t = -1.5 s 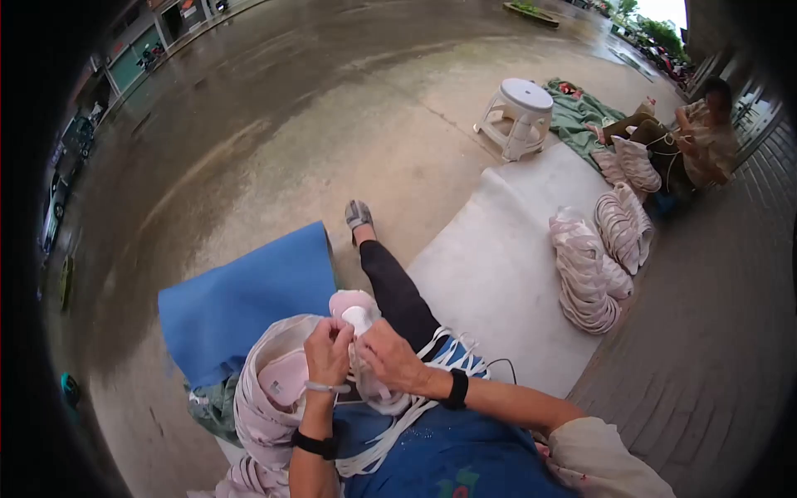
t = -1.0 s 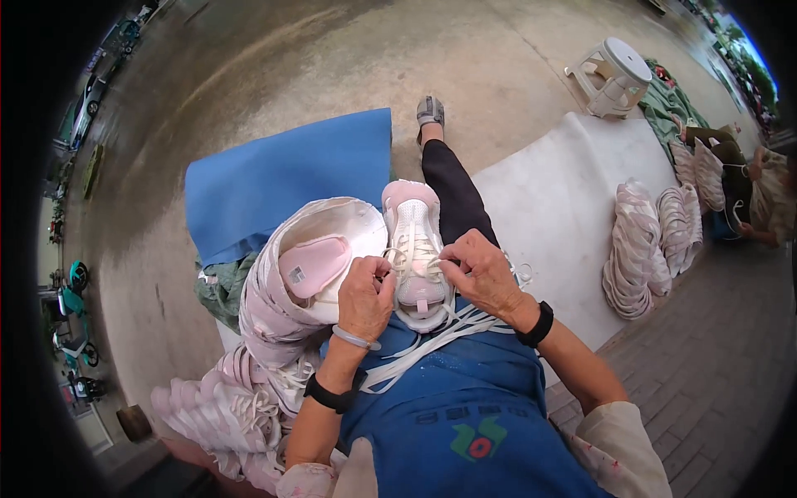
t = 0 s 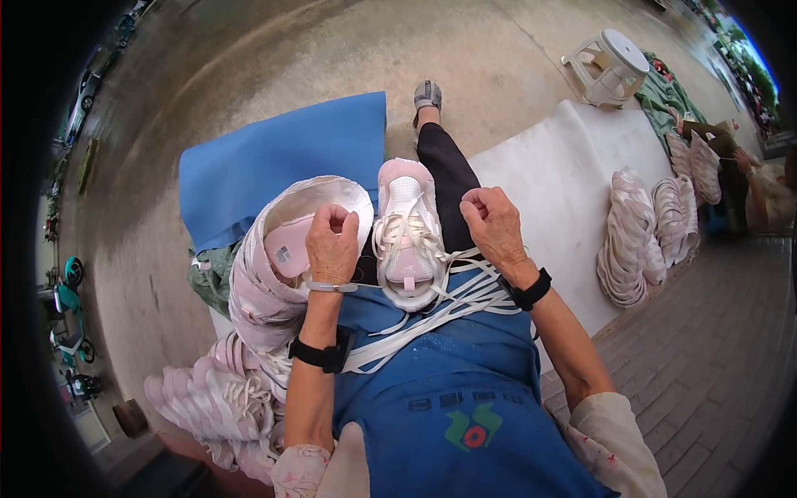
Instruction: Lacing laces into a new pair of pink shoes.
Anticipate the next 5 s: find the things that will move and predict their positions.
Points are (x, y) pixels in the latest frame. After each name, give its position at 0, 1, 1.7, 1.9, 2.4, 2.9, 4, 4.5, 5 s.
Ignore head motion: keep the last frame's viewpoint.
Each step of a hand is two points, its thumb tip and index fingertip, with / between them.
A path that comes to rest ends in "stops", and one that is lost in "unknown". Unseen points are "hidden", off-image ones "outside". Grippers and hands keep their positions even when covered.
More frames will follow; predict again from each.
pink and white shoe upper with tied laces: (408, 234) (413, 234) (411, 227) (414, 228) (402, 227) (319, 227) (311, 233) stops
pink and white shoe upper: hidden hidden hidden hidden hidden (406, 230) (406, 210) (412, 226) (407, 224)
left hand: (360, 218)/(348, 210) (397, 275)/(380, 271) (433, 304)/(423, 288) (436, 293)/(421, 290) (388, 249)/(400, 257) (250, 233)/(272, 231) (255, 257)/(242, 245) (387, 239)/(396, 213) (427, 277)/(420, 276)
right hand: (466, 206)/(469, 203) (414, 211)/(419, 208) (436, 206)/(448, 207) (451, 207)/(443, 212) (437, 275)/(443, 264) (434, 262)/(431, 242) (372, 257)/(366, 226) (416, 243)/(426, 223) (424, 257)/(425, 223)

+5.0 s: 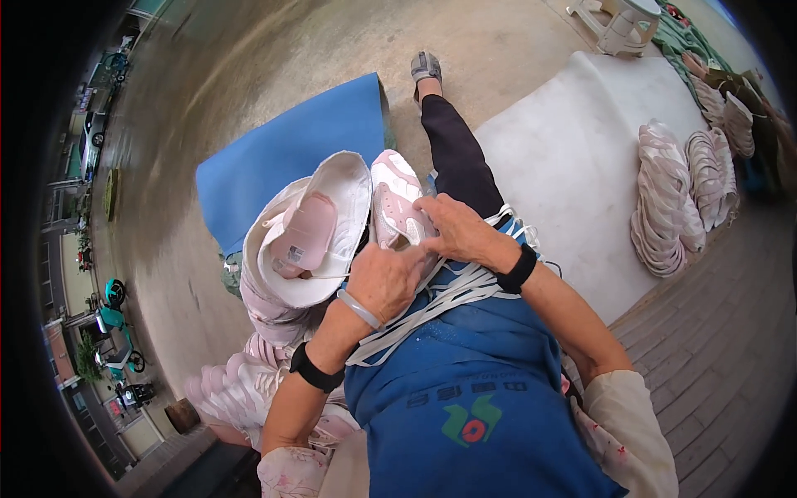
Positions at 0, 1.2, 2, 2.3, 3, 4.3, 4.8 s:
pink and white shoe upper with tied laces: (314, 230) (314, 230) (309, 242) (305, 247) (305, 247) (305, 247) (312, 223)
pink and white shoe upper: (400, 209) (407, 208) (405, 210) (423, 191) (405, 203) (415, 202) (410, 213)
left hand: (423, 263)/(417, 263) (384, 254)/(380, 252) (364, 247)/(355, 229) (415, 249)/(417, 203) (418, 257)/(417, 224) (424, 260)/(427, 229) (360, 214)/(351, 207)
right hand: (425, 240)/(422, 204) (441, 243)/(439, 217) (431, 241)/(434, 212) (447, 234)/(445, 204) (436, 218)/(436, 198) (438, 224)/(441, 207) (429, 240)/(432, 217)

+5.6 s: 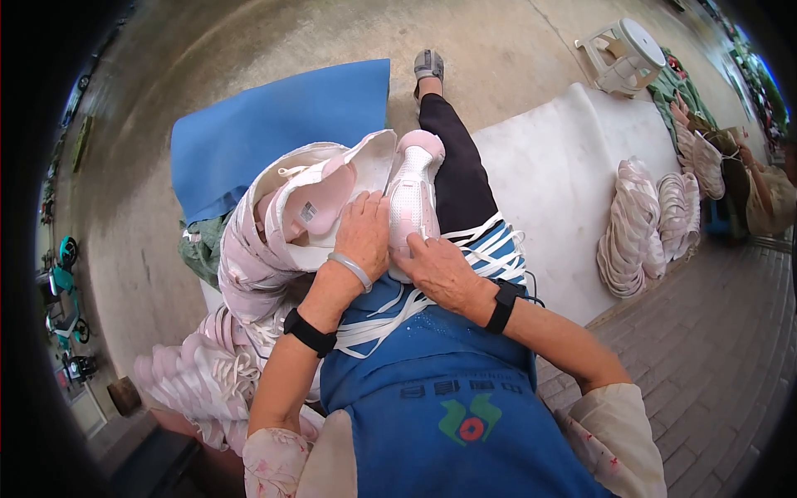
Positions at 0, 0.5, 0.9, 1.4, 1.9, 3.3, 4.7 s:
flat white shoelace: hidden (481, 228) (447, 239) (488, 212) (524, 213) (442, 230) (416, 257)
left hand: (383, 234)/(385, 204) (423, 246)/(427, 230) (433, 247)/(441, 232) (437, 258)/(444, 231) (451, 238)/(466, 226) (255, 201)/(268, 203) (394, 213)/(382, 219)
right hand: (416, 270)/(400, 253) (502, 225)/(498, 221) (465, 243)/(466, 241) (556, 194)/(555, 194) (527, 172)/(522, 170) (604, 142)/(577, 142) (417, 205)/(423, 202)

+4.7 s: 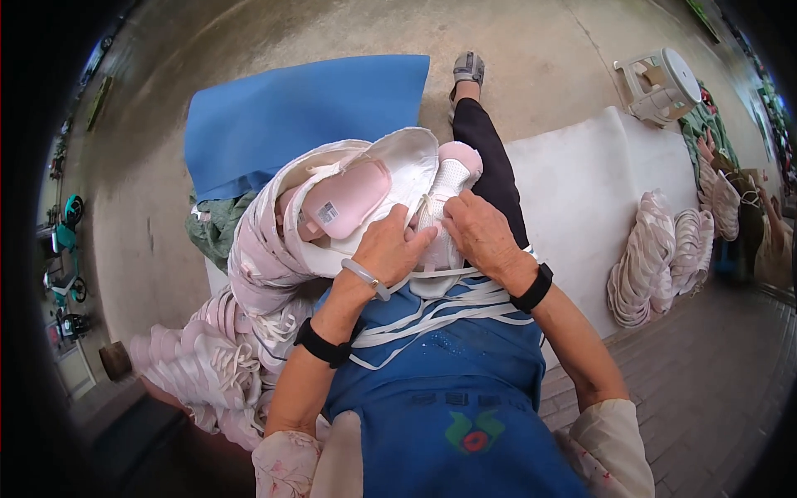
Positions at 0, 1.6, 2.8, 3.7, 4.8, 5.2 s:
left hand: (421, 226)/(407, 229) (421, 212)/(410, 210) (422, 205)/(415, 201) (420, 206)/(416, 196) (429, 206)/(425, 200) (428, 206)/(424, 200)
right hand: (446, 221)/(452, 218) (452, 204)/(457, 204) stops

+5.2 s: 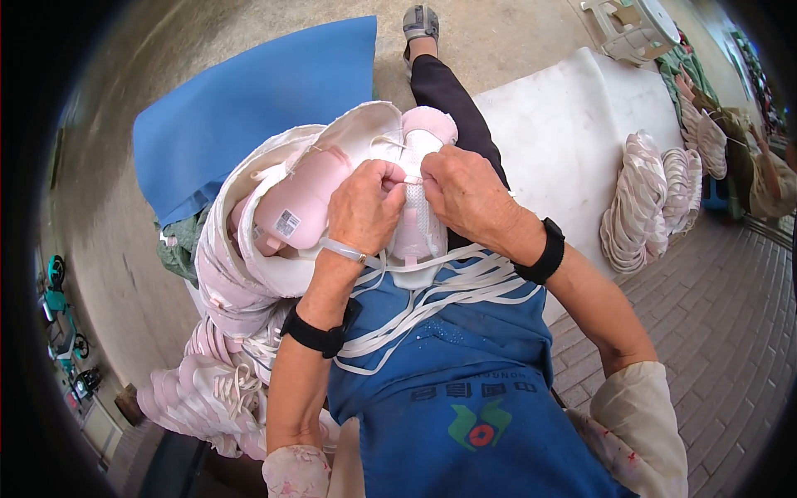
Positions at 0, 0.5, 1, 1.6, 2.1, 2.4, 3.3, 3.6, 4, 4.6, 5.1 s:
flat white shoelace: (421, 265) (421, 265) (421, 264) (421, 264) (420, 265) (420, 265) (395, 179) (383, 182) (408, 190) (403, 199) (408, 223)
left hand: (400, 185)/(395, 179) (407, 182)/(397, 176) (403, 180)/(396, 176) (399, 180)/(391, 171) (400, 179)/(394, 171) (397, 177)/(393, 168) (363, 185)/(359, 184) (356, 189)/(359, 187) (345, 225)/(353, 208) (380, 235)/(379, 217) (410, 229)/(416, 225)
right hand: (430, 185)/(434, 179) (431, 180)/(439, 178) (426, 185)/(425, 175) (428, 180)/(432, 176) (423, 184)/(423, 173) (430, 183)/(424, 172) (414, 175)/(405, 156) (387, 201)/(390, 191) (400, 266)/(387, 268) (414, 211)/(385, 200) (407, 211)/(393, 206)

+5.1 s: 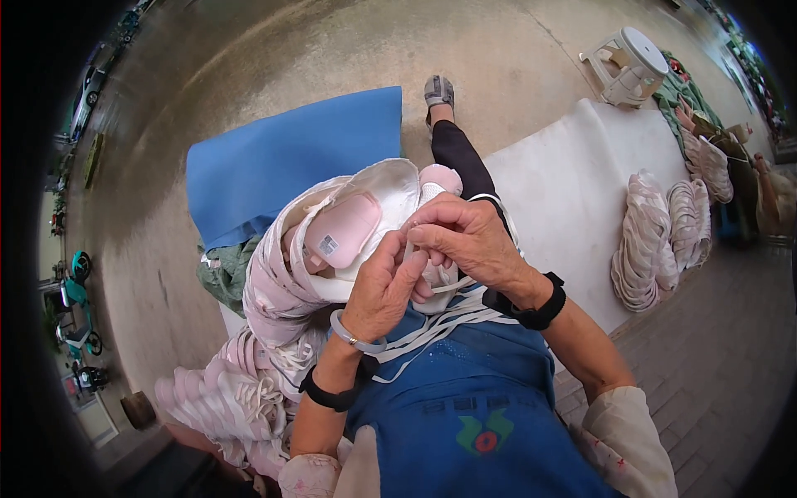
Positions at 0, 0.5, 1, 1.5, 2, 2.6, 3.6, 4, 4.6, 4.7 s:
pink and white shoe upper: (437, 193) (437, 193) (431, 242) (438, 270) (438, 270) (438, 270) (429, 243) (424, 249) (437, 243) (440, 242)
flat white shoelace: (417, 243) (345, 256) (334, 263) (385, 276) (431, 282) (439, 271) (424, 219) (423, 219) (431, 217) (432, 217)
left hand: (418, 246)/(424, 248) (114, 352)/(127, 369) unknown
right hand: (415, 232)/(406, 231) (477, 254)/(476, 251) (453, 277)/(457, 269) (414, 311)/(418, 262) (493, 267)/(465, 279) (714, 220)/(712, 206) (418, 313)/(423, 307) (437, 258)/(453, 243) (452, 248)/(456, 240) (450, 248)/(455, 240)

